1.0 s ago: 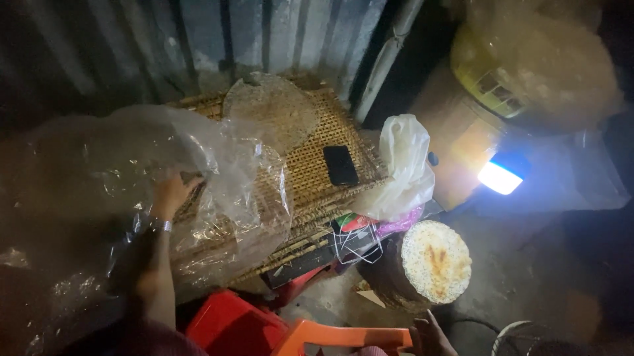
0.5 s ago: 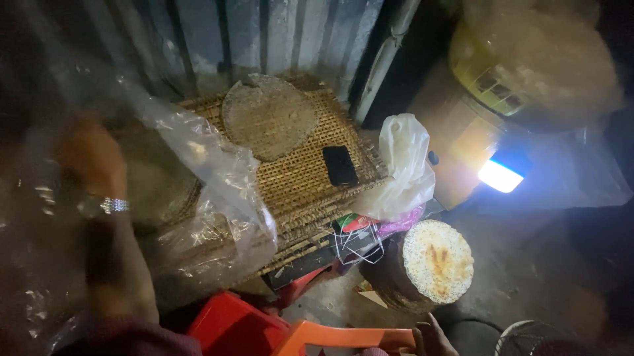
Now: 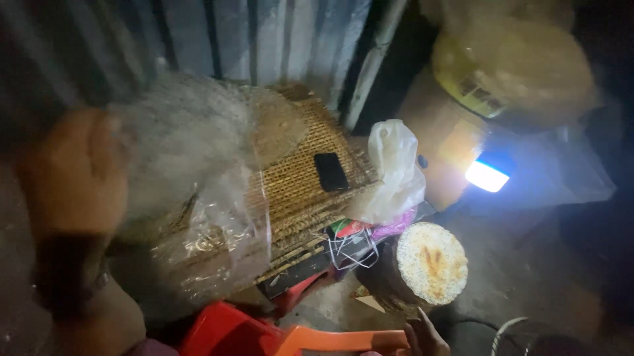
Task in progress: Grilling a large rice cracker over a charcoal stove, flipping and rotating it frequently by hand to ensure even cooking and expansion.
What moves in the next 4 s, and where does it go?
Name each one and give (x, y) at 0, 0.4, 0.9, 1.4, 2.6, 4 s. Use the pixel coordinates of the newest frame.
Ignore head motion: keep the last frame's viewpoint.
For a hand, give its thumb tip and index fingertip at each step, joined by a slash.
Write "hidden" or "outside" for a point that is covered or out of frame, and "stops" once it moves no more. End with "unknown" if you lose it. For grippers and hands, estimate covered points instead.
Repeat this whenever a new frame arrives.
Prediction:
translucent sesame rice cracker: (173, 146) (418, 247) (523, 349) outside (472, 318) outside
left hand: (106, 119)/(116, 126) (394, 182)/(394, 193) (502, 301)/(500, 302) (498, 319)/(502, 321) (442, 281)/(446, 287) outside
right hand: (409, 326)/(419, 305) (462, 333)/(460, 321) outside outside outside outside

